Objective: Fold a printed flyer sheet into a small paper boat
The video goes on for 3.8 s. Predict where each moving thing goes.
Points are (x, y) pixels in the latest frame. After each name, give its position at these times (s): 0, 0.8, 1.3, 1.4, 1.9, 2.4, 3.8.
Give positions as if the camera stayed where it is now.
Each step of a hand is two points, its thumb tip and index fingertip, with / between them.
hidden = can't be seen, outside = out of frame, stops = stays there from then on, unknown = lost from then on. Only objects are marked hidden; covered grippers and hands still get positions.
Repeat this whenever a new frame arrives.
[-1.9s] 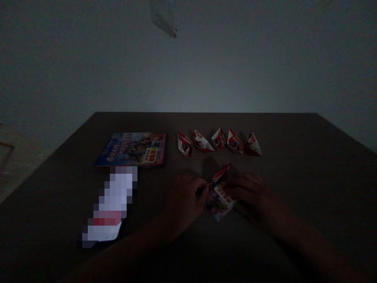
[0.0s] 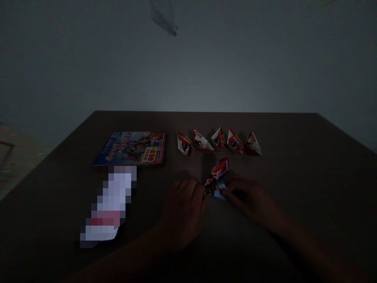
left hand: (205, 198)/(207, 196) (224, 223)/(221, 199) (223, 226)/(221, 201) (223, 225)/(222, 201) (222, 224)/(222, 200) (202, 193)/(205, 189) (204, 194)/(205, 193)

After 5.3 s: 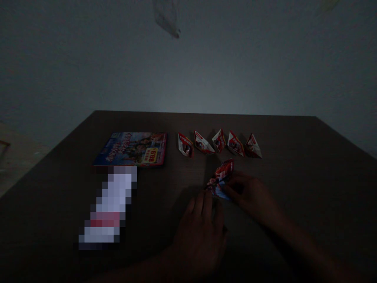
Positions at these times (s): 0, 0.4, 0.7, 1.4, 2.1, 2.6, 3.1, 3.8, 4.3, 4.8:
left hand: (229, 230)/(222, 204) (228, 230)/(222, 203) (229, 230)/(221, 203) (231, 239)/(224, 207) (232, 239)/(223, 207) (231, 238)/(223, 206) (231, 239)/(223, 206) (231, 240)/(222, 206) (229, 237)/(218, 205) (228, 238)/(220, 201)

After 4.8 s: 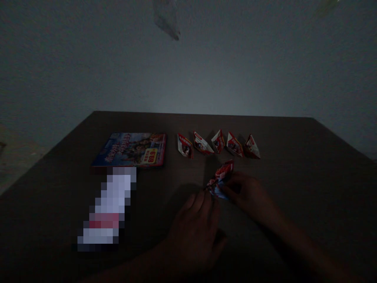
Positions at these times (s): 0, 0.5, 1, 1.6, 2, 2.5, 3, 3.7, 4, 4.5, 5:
left hand: (227, 238)/(219, 202) (229, 237)/(219, 203) (228, 237)/(222, 204) (231, 237)/(220, 199) (231, 234)/(219, 199) (231, 235)/(220, 200) (230, 234)/(224, 201) (234, 238)/(230, 204) (239, 242)/(233, 207) (242, 243)/(235, 205) (240, 237)/(238, 206)
right hand: (224, 186)/(223, 191) (224, 186)/(223, 191) (224, 186)/(223, 190) (224, 186)/(222, 189) (224, 186)/(223, 190) (224, 186)/(223, 190) (224, 186)/(222, 190) (223, 186)/(223, 191) (224, 186)/(223, 190) (228, 188)/(227, 189) (230, 184)/(232, 186)

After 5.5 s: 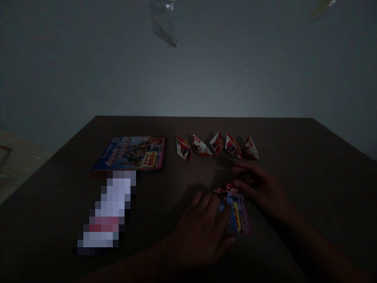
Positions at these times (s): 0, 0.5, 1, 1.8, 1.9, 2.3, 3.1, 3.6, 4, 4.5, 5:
folded red and blue printed flyer: (231, 209) (222, 205) (216, 201) stops
left hand: (236, 241)/(234, 208) (220, 215)/(219, 197) (219, 219)/(220, 197) (219, 215)/(220, 199) (220, 215)/(220, 202) (216, 216)/(218, 206) (216, 217)/(218, 204) (218, 218)/(220, 203) (216, 219)/(220, 204) (213, 217)/(218, 205) (211, 218)/(216, 204)
right hand: (235, 181)/(235, 166) (233, 189)/(229, 189) (230, 217)/(220, 202) (232, 223)/(221, 207) (232, 218)/(221, 207) (232, 212)/(223, 209) (229, 222)/(223, 211) (226, 217)/(212, 201) (228, 220)/(213, 198) stops

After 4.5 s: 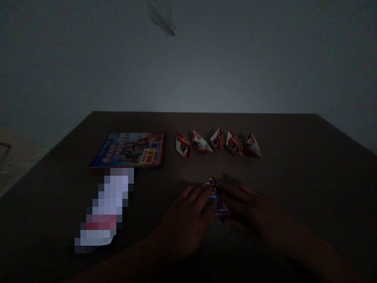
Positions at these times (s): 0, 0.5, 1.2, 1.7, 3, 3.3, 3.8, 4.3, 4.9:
folded red and blue printed flyer: (216, 200) (216, 200) (216, 199) (216, 199) (213, 200) (212, 200) (209, 197) (207, 197) (212, 191)
left hand: (213, 215)/(218, 203) (211, 216)/(217, 202) (212, 206)/(211, 207) (214, 201)/(214, 199) (189, 201)/(181, 205) (184, 203)/(181, 205) (194, 197)/(199, 195) (210, 221)/(203, 195) (201, 196)/(209, 188)
right hand: (229, 221)/(214, 195) (229, 218)/(214, 194) (225, 206)/(221, 205) (220, 202)/(220, 203) (232, 198)/(238, 201) (238, 198)/(238, 198) (225, 196)/(226, 196) (217, 185)/(220, 178) (226, 193)/(220, 177)

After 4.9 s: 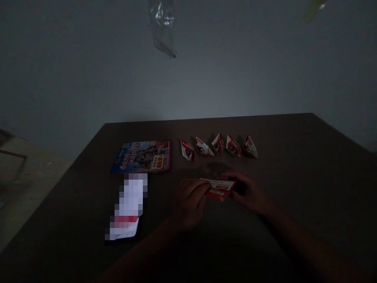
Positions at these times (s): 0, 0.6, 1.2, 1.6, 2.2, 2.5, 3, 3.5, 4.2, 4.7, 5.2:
folded red and blue printed flyer: (215, 189) (214, 181) (211, 196) (214, 204) (215, 222) (216, 215) (216, 212) (216, 216) (219, 215) stops
left hand: (206, 193)/(213, 187) (213, 191)/(212, 186) (216, 196)/(215, 188) (218, 204)/(218, 181) (228, 218)/(222, 210) (229, 205)/(225, 202) (227, 201)/(223, 201) (226, 198)/(222, 201) (227, 200)/(224, 202) (227, 197)/(220, 201) (226, 196)/(221, 198)
right hand: (227, 190)/(222, 177) (226, 185)/(225, 183) (223, 181)/(222, 169) (235, 190)/(230, 188) (238, 216)/(232, 209) (235, 205)/(227, 183) (230, 198)/(226, 200) (227, 198)/(226, 199) (226, 195)/(225, 197) (226, 195)/(225, 195) (226, 194)/(226, 191)

